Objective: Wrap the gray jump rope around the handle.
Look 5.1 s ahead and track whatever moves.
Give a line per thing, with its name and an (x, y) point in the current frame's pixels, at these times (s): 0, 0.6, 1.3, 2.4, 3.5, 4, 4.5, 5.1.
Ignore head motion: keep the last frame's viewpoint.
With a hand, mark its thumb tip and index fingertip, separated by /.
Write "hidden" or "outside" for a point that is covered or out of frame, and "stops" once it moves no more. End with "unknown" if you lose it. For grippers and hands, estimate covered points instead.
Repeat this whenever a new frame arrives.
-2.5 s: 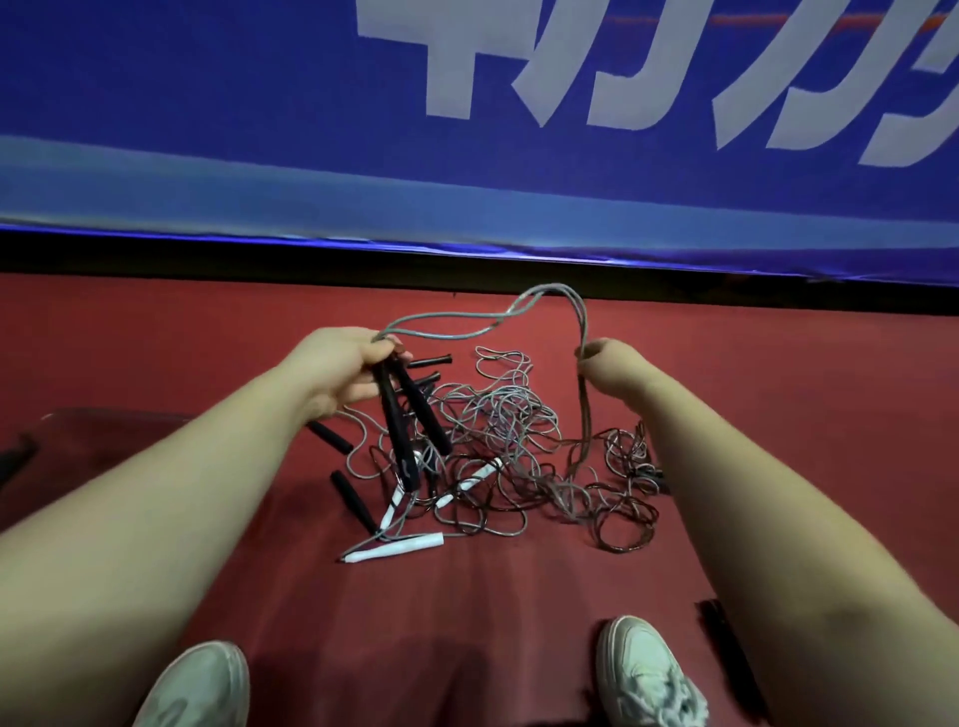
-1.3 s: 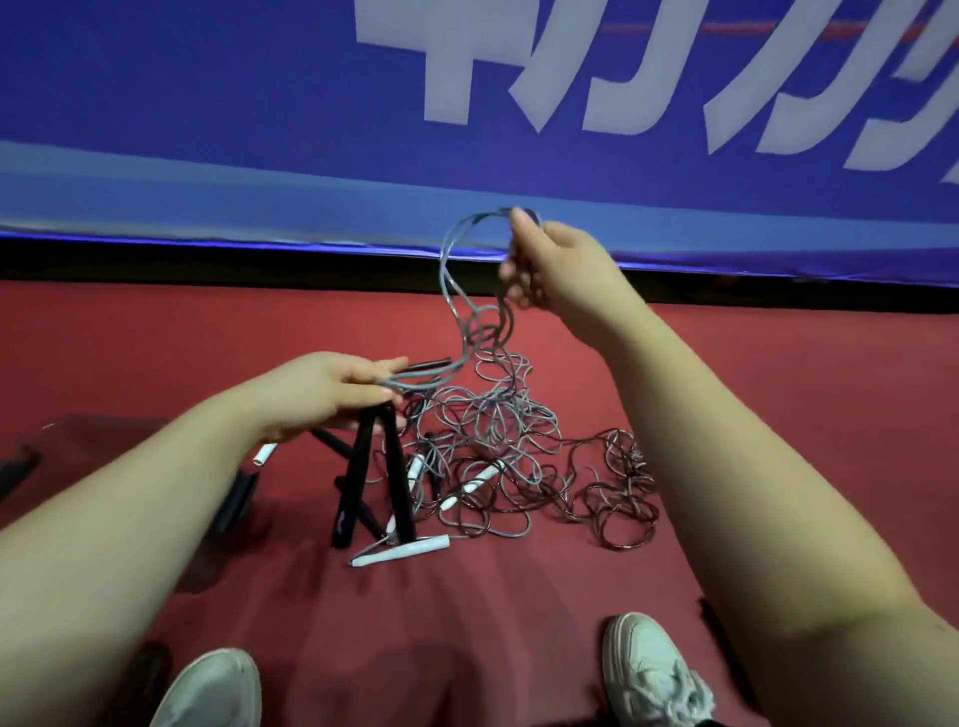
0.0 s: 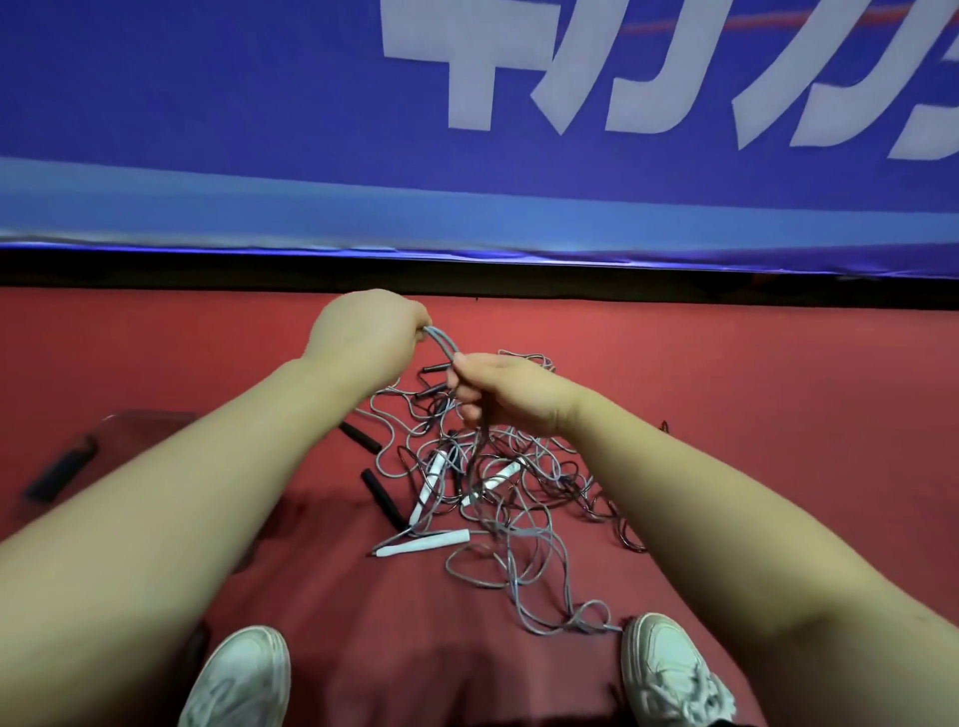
gray jump rope with black handles: (441, 342) (434, 399) (425, 393) (424, 315) (438, 393) (451, 440) (445, 391) (430, 359)
left hand: (419, 318)/(424, 312) (449, 346)/(445, 360) (414, 329)/(436, 332) (364, 280)/(382, 262) (424, 385)/(431, 415) (463, 432)/(487, 434) (464, 399)/(470, 394) (445, 359)/(453, 350)
right hand: (450, 358)/(446, 385) (442, 316)/(431, 349) (440, 318)/(423, 346) (469, 314)/(483, 357) (477, 340)/(503, 353) (454, 370)/(473, 347) (468, 347)/(482, 315) (470, 318)/(494, 348)

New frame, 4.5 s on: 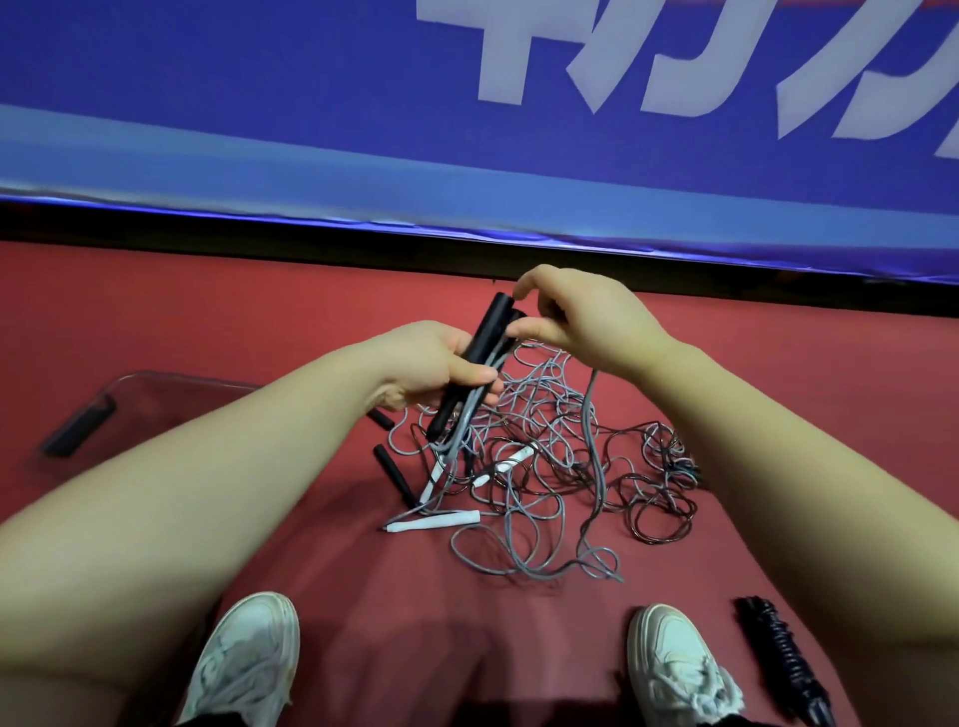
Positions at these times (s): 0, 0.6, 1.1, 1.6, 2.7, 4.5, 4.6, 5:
gray jump rope with black handles: (475, 367) (463, 333) (407, 266) (454, 235) (374, 239) (466, 396) (474, 405) (488, 405)
left hand: (493, 377)/(501, 372) (477, 334)/(487, 325) (423, 265)/(425, 257) (468, 248)/(468, 232) (392, 246)/(388, 235) unknown
right hand: (503, 323)/(517, 291) (509, 292)/(531, 325) (490, 349)/(476, 370) (446, 331)/(434, 352) (466, 347)/(470, 348) (504, 327)/(494, 326) (498, 331)/(485, 324) (503, 325)/(488, 316)

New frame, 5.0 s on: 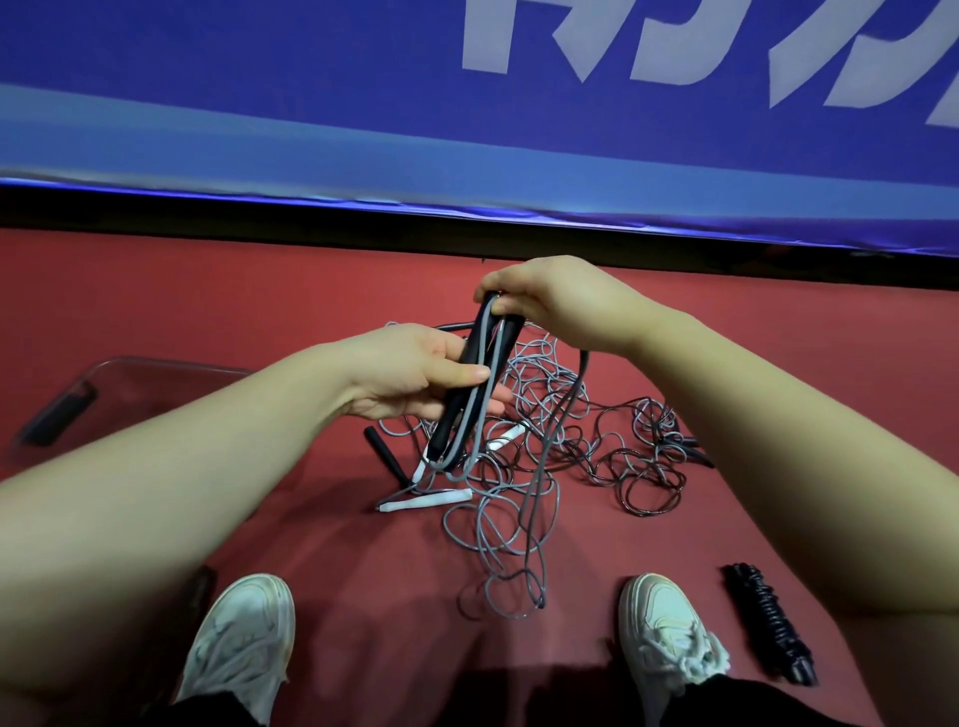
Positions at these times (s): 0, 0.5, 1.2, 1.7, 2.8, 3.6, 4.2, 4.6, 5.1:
gray jump rope with black handles: (475, 381) (470, 377) (483, 372) (484, 378) (490, 374) (426, 252) (437, 286) (472, 329) (482, 347)
left hand: (485, 375)/(499, 381) (478, 380)/(490, 377) (491, 374)/(504, 366) (495, 381)/(508, 370) (504, 365)/(513, 358) (435, 255)/(443, 233) (442, 301)/(450, 287) (457, 341)/(472, 312) (461, 357)/(479, 323)
right hand: (489, 298)/(473, 291) (514, 304)/(503, 293) (504, 291)/(494, 286) (498, 297)/(495, 291) (490, 273)/(479, 277) (489, 303)/(483, 317) (460, 327)/(480, 344) (510, 341)/(509, 346) (489, 312)/(516, 368)

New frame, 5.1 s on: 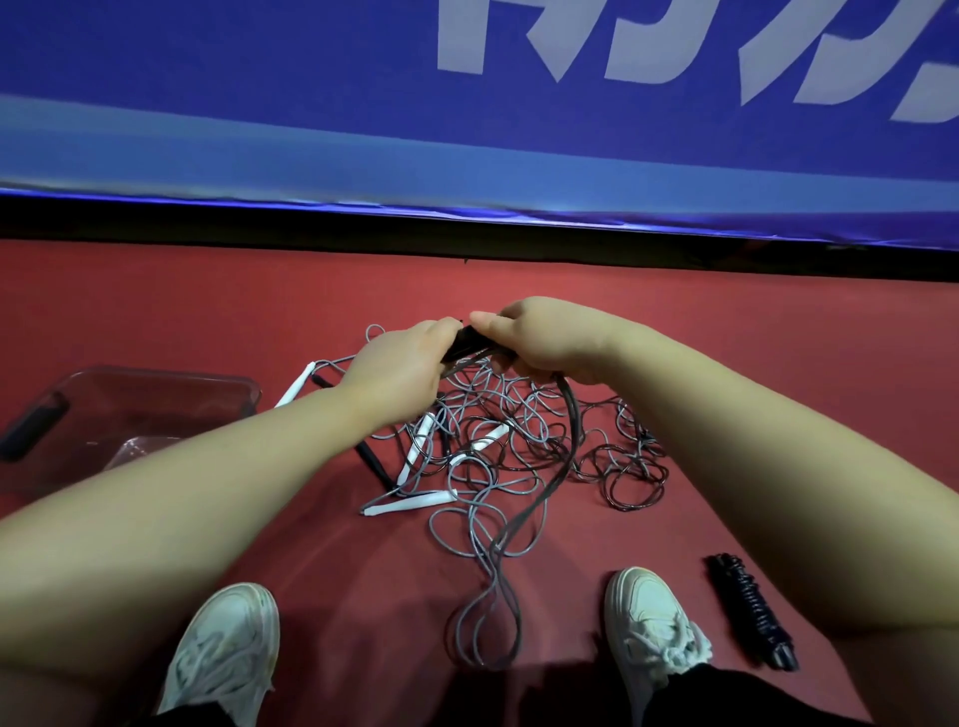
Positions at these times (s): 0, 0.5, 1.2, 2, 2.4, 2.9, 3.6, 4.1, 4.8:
gray jump rope with black handles: (458, 348) (464, 370) (448, 383) (423, 425) (425, 421) (383, 378) (355, 425) (400, 410) (401, 345)
left hand: (438, 359)/(456, 324) (472, 384)/(462, 383) (470, 383)/(451, 380) (450, 427)/(450, 429) (447, 425)/(442, 425) (408, 381)/(410, 380) (375, 422)/(375, 423) (421, 417)/(420, 422) (430, 358)/(433, 353)
right hand: (463, 313)/(492, 367) (474, 335)/(489, 368) (502, 352)/(507, 339) (497, 382)/(478, 349) (506, 339)/(490, 344) (563, 265)/(565, 257) (447, 376)/(444, 368) (458, 360)/(474, 365) (465, 320)/(447, 298)

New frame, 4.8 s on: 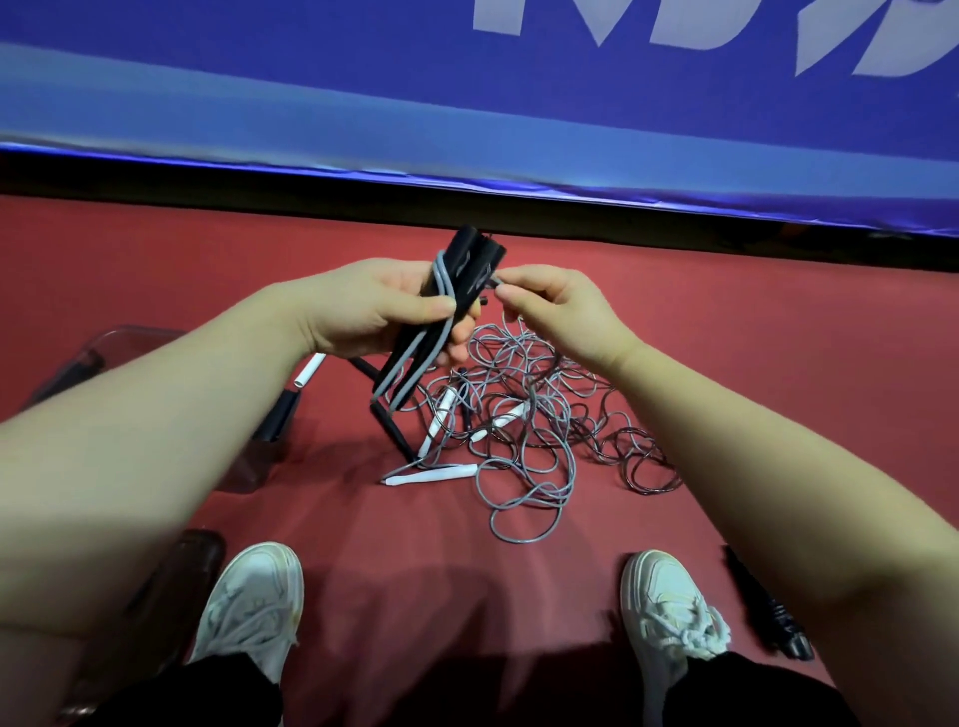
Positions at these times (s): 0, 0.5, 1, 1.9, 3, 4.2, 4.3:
gray jump rope with black handles: (439, 315) (440, 320) (461, 268) (472, 222) (449, 212) (465, 302) (466, 299)
left hand: (474, 327)/(472, 324) (465, 311)/(467, 313) (480, 248)/(485, 249) (496, 201)/(501, 205) (467, 219)/(454, 213) (491, 306)/(506, 258) (492, 300)/(507, 259)
right hand: (502, 292)/(485, 269) (501, 282)/(509, 311) (527, 316)/(513, 297) (509, 262)/(514, 251) (545, 208)/(540, 249) (536, 267)/(549, 282) (548, 258)/(561, 291)

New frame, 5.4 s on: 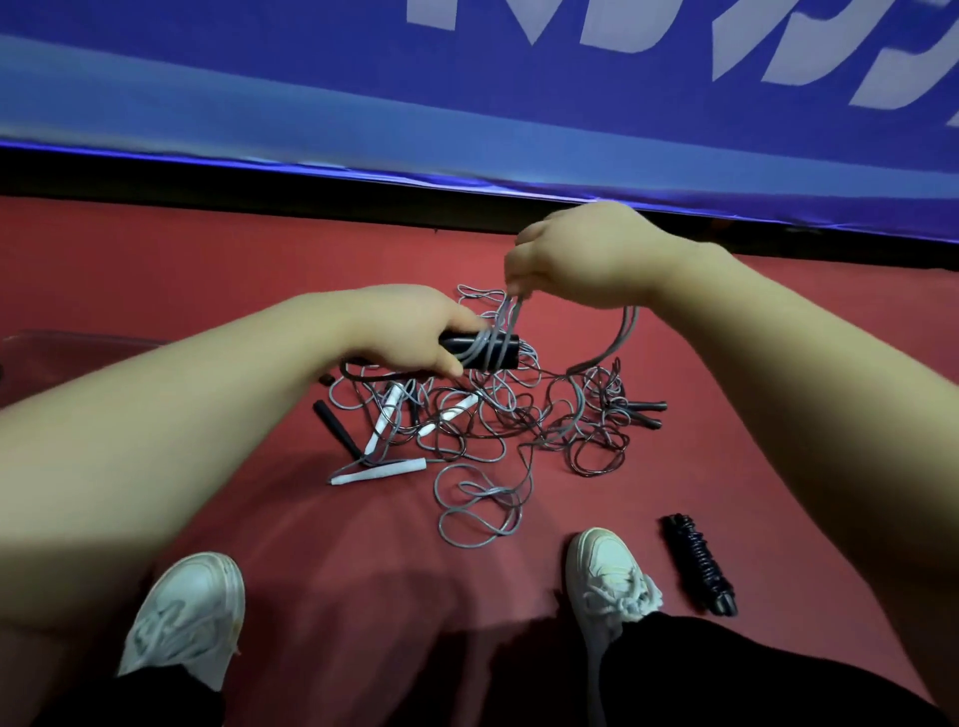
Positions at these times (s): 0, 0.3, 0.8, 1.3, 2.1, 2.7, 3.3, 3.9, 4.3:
gray jump rope with black handles: (447, 352) (452, 320) (448, 265) (424, 268) (419, 251) (399, 90) (397, 179) (400, 193) (423, 243)
left hand: (464, 372)/(493, 345) (479, 338)/(487, 331) (483, 256)/(516, 168) (463, 260)/(475, 182) (444, 236)/(459, 173) (421, 40)/outside (424, 147)/(432, 96) (407, 203)/(400, 137) (421, 251)/(436, 188)
right hand: (507, 281)/(509, 284) (504, 264)/(525, 292) (492, 245)/(482, 291) (483, 236)/(496, 234) (491, 249)/(472, 265) (553, 262)/(539, 233) (464, 183)/(445, 206) (462, 228)/(452, 254) (458, 255)/(474, 286)

